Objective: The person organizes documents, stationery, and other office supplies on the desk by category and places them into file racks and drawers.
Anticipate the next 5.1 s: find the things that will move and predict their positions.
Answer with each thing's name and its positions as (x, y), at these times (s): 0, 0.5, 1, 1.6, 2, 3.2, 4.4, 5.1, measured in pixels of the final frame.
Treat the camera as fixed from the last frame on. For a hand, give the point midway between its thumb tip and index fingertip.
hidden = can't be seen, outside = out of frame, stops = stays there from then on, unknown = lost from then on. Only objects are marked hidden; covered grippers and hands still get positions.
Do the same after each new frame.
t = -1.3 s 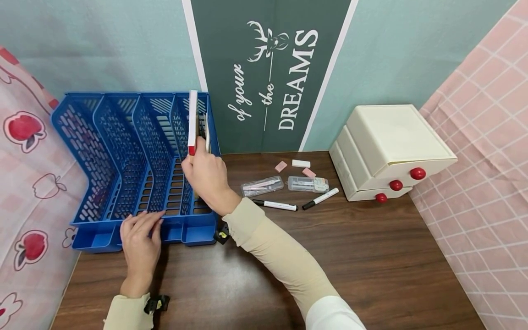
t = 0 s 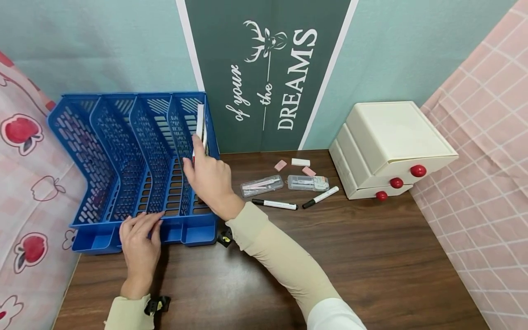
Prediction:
white book with red spine: (200, 134) (205, 133) (204, 133) (203, 134) (203, 146) stops
right hand: (193, 146) (200, 146) (196, 146) (195, 147) (209, 144) (273, 154) (415, 148) (438, 153)

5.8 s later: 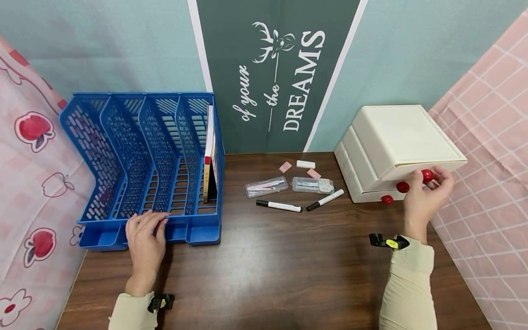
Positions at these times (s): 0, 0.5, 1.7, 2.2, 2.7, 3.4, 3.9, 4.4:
cream top drawer with red knob: (421, 171) (421, 171) (427, 176) (433, 181) (436, 186) (438, 192) stops
right hand: (438, 168) (437, 170) (446, 183) (458, 194) (463, 208) (469, 222) (468, 227) (468, 230)

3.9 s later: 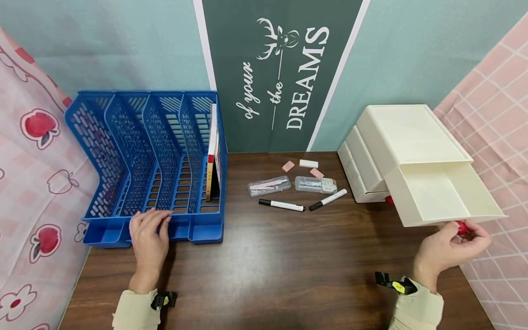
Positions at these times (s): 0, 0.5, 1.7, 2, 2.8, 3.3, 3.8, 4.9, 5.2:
right hand: (475, 226) (475, 230) (488, 229) (484, 225) (437, 200) (367, 194) (326, 198) (284, 206) (283, 207)

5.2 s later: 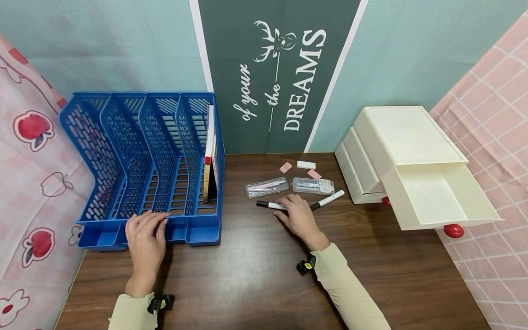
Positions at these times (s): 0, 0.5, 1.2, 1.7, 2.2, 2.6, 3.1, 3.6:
white marker with black cap and black end: (277, 206) (276, 209) (284, 208) (299, 208) (326, 197) (350, 194) (383, 183) (399, 182)
right hand: (281, 210) (281, 212) (289, 212) (306, 212) (335, 202) (357, 197) (391, 189) (412, 188)

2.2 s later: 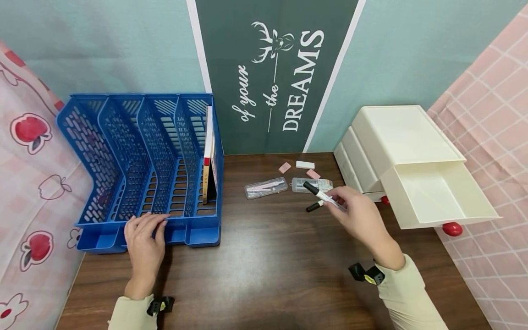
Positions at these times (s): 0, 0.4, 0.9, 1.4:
white marker with black cap and black end: (325, 197) (349, 193) (381, 182) (398, 181)
right hand: (334, 201) (356, 197) (390, 188) (410, 187)

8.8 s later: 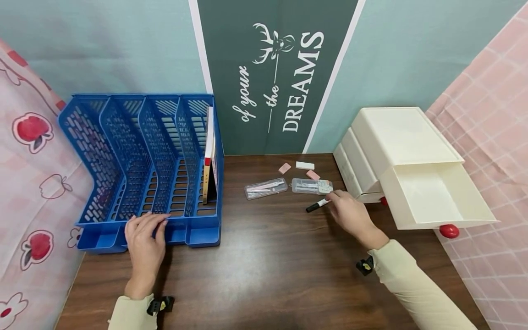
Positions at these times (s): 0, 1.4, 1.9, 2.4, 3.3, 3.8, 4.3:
white marker with black cap: (323, 202) (324, 211) (325, 216) (331, 214) (351, 207) (373, 203) (401, 199)
right hand: (336, 203) (330, 213) (329, 214) (334, 211) (353, 203) (373, 198) (401, 192)

